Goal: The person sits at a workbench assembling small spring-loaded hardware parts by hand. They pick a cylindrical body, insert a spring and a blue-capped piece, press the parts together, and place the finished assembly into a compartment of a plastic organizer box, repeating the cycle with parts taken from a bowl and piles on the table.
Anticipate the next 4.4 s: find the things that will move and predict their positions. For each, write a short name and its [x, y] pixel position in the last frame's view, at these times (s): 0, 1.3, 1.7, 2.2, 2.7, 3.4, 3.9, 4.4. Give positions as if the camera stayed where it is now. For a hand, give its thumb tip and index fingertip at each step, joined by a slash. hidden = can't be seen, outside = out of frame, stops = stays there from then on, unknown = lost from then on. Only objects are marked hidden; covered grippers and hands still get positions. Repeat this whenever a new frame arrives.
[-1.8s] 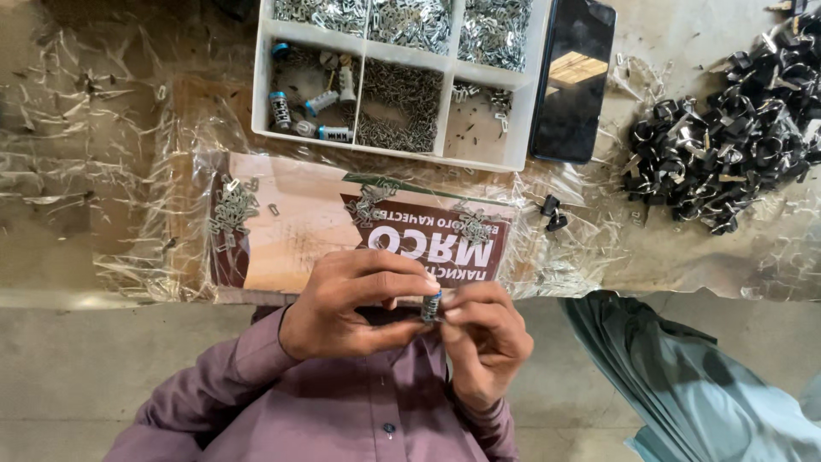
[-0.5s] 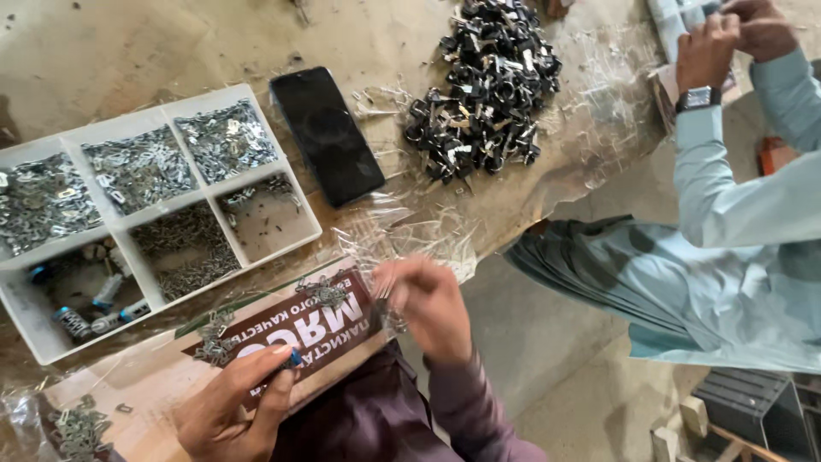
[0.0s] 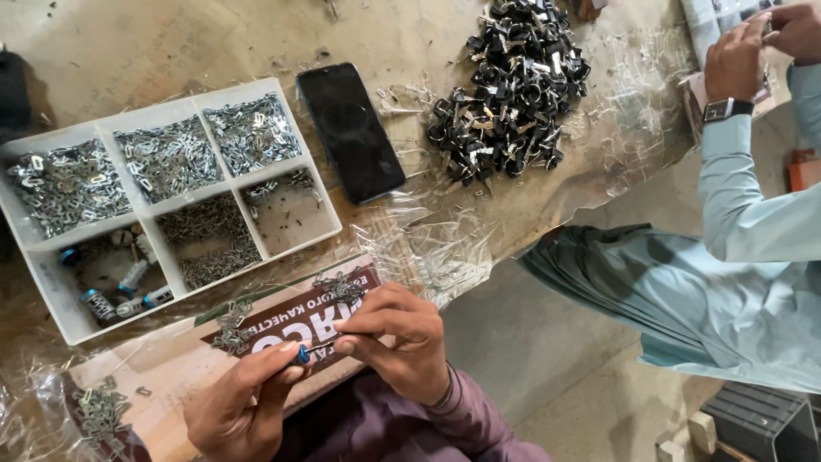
grey lock cylinder with blue cap: hidden hidden hidden hidden hidden hidden [275, 278] [184, 224]
left hand: [295, 364]/[288, 347] [210, 370]/[185, 356] [241, 355]/[224, 337] [267, 337]/[228, 312] [236, 351]/[230, 316] [118, 282]/[114, 262] [268, 311]/[230, 273] [200, 249]/[160, 202]
right hand: [335, 346]/[339, 325] [345, 273]/[339, 215] [381, 314]/[385, 295] [373, 353]/[376, 341] [399, 318]/[401, 307] [293, 408]/[299, 367] [297, 281]/[301, 267] [237, 207]/[236, 194]

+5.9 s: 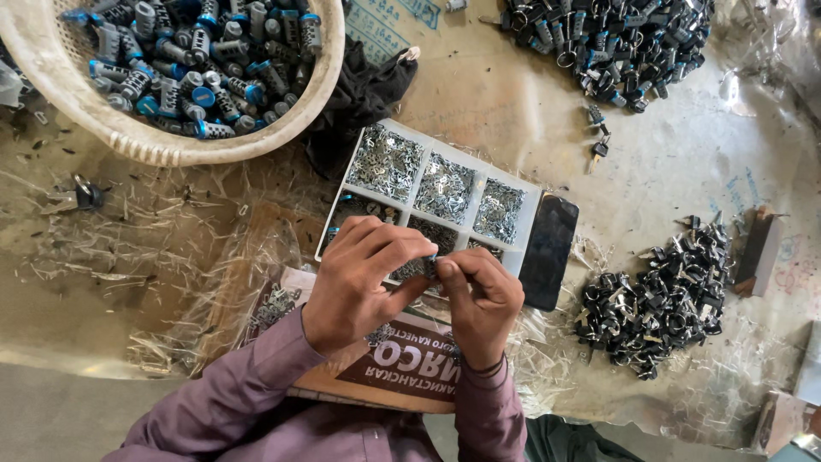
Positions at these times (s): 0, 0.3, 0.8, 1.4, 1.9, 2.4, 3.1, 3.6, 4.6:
right hand: [443, 263]/[442, 264] [449, 266]/[445, 271] [446, 273]/[453, 267] [448, 256]/[451, 252] [440, 263]/[441, 257] [449, 262]/[449, 257] [451, 269]/[470, 251] [449, 244]/[457, 233] [439, 263]/[445, 252]

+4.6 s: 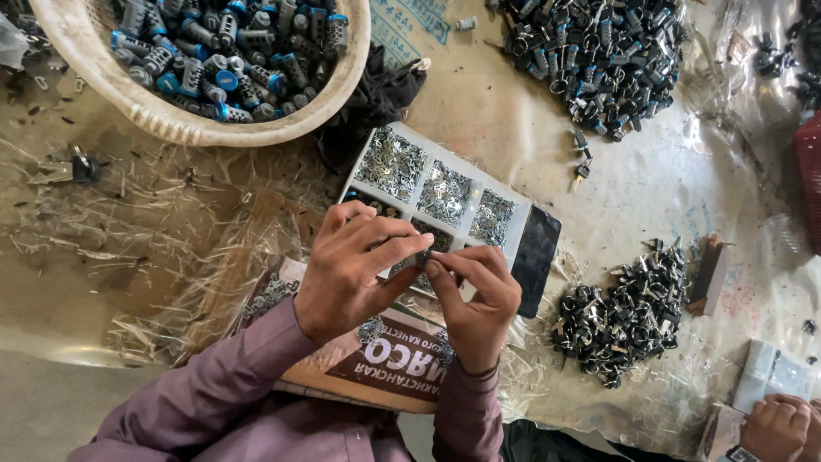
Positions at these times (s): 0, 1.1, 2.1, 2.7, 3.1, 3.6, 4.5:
grey lock cylinder with blue cap: [422, 258] [389, 259] [421, 264] [398, 282] [397, 276] [398, 265] [406, 376]
black-headed keys on a ring: hidden hidden hidden hidden [622, 348] [595, 273] [503, 356]
left hand: [420, 264]/[426, 237] [389, 274]/[385, 247] [417, 278]/[423, 247] [399, 302]/[406, 263] [397, 294]/[403, 259] [398, 284]/[404, 249] [400, 385]/[409, 354]
right hand: [432, 265]/[439, 255] [411, 268]/[421, 263] [423, 273]/[435, 272] [566, 296]/[590, 292] [612, 319]/[615, 320] [584, 271]/[598, 268] [491, 402]/[508, 385]

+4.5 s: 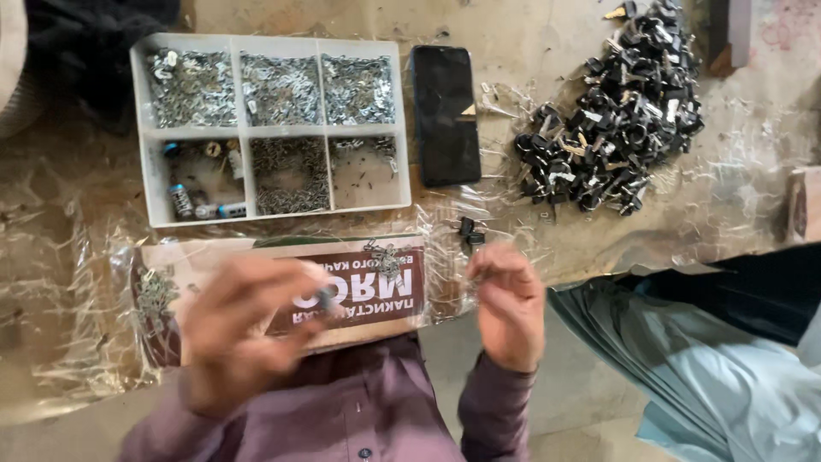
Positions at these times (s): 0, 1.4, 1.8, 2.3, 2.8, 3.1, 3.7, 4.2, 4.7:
grey lock cylinder with blue cap: [328, 302] [323, 314] [327, 316] [227, 306] [314, 335] [335, 343] [351, 356] [325, 341] [355, 361]
left hand: [331, 313]/[316, 279] [331, 321]/[314, 301] [332, 324]/[315, 303] [254, 322]/[213, 288] [319, 355]/[303, 317] [337, 363]/[327, 324] [343, 372]/[351, 338] [326, 356]/[321, 322] [347, 380]/[353, 339]
right hand: [470, 286]/[480, 260] [374, 241]/[366, 213] [394, 272]/[388, 247] [328, 329]/[323, 303] [369, 348]/[371, 343] [366, 339]/[370, 331] [375, 352]/[380, 331] [373, 344]/[414, 293] [383, 380]/[383, 373]

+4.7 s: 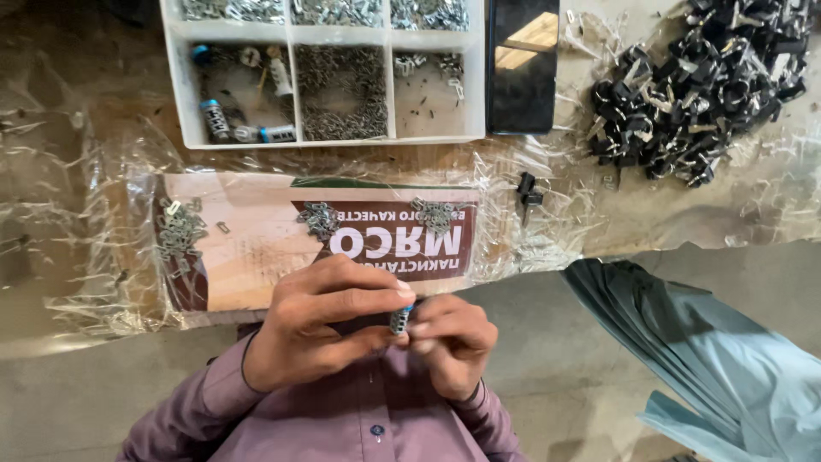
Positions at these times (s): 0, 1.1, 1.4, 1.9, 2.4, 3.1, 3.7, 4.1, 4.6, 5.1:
grey lock cylinder with blue cap: [400, 320] [377, 300] [372, 297] [176, 284] [331, 314] [363, 306] [322, 285] [321, 283] [356, 290] [361, 292]
left hand: [387, 338]/[401, 296] [371, 317]/[377, 281] [369, 312]/[372, 278] [209, 308]/[156, 264] [331, 338]/[321, 291] [358, 327]/[356, 283] [330, 304]/[314, 263] [330, 300]/[313, 256] [352, 310]/[349, 265] [359, 314]/[359, 268]
right hand: [417, 339]/[419, 333] [408, 291]/[413, 281] [407, 291]/[416, 268] [263, 303]/[261, 233] [377, 298]/[374, 296] [389, 303]/[396, 294] [357, 282]/[378, 240] [386, 307]/[386, 275] [391, 296]/[397, 288] [383, 296]/[392, 272]

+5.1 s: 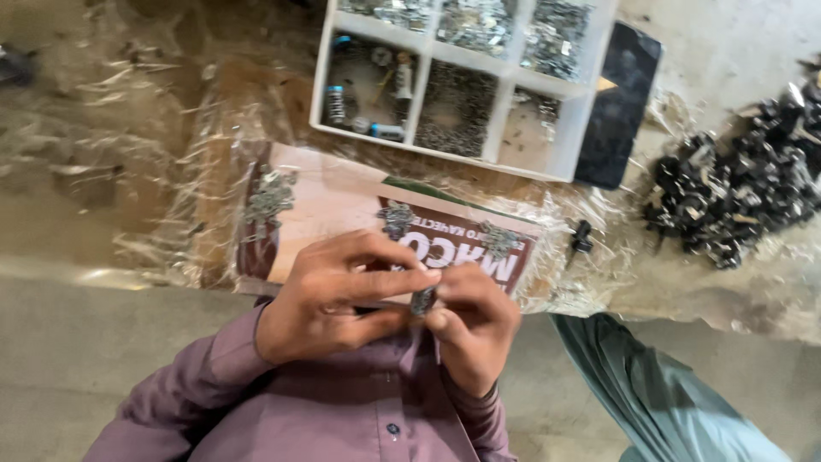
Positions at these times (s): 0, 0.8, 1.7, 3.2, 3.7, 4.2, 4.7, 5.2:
grey lock cylinder with blue cap: [422, 299] [191, 241] [305, 257] [397, 292] [405, 293] [371, 275] [378, 275] [392, 295]
left hand: [409, 319]/[432, 277] [226, 260]/[173, 212] [312, 268]/[298, 231] [388, 311]/[399, 269] [393, 312]/[408, 271] [373, 293]/[372, 250] [376, 294]/[379, 251] [390, 314]/[395, 273]
right hand: [431, 307]/[442, 286] [291, 270]/[308, 210] [346, 301]/[339, 278] [413, 294]/[425, 292] [418, 294]/[423, 278] [378, 298]/[405, 248] [377, 296]/[407, 241] [419, 324]/[428, 320]

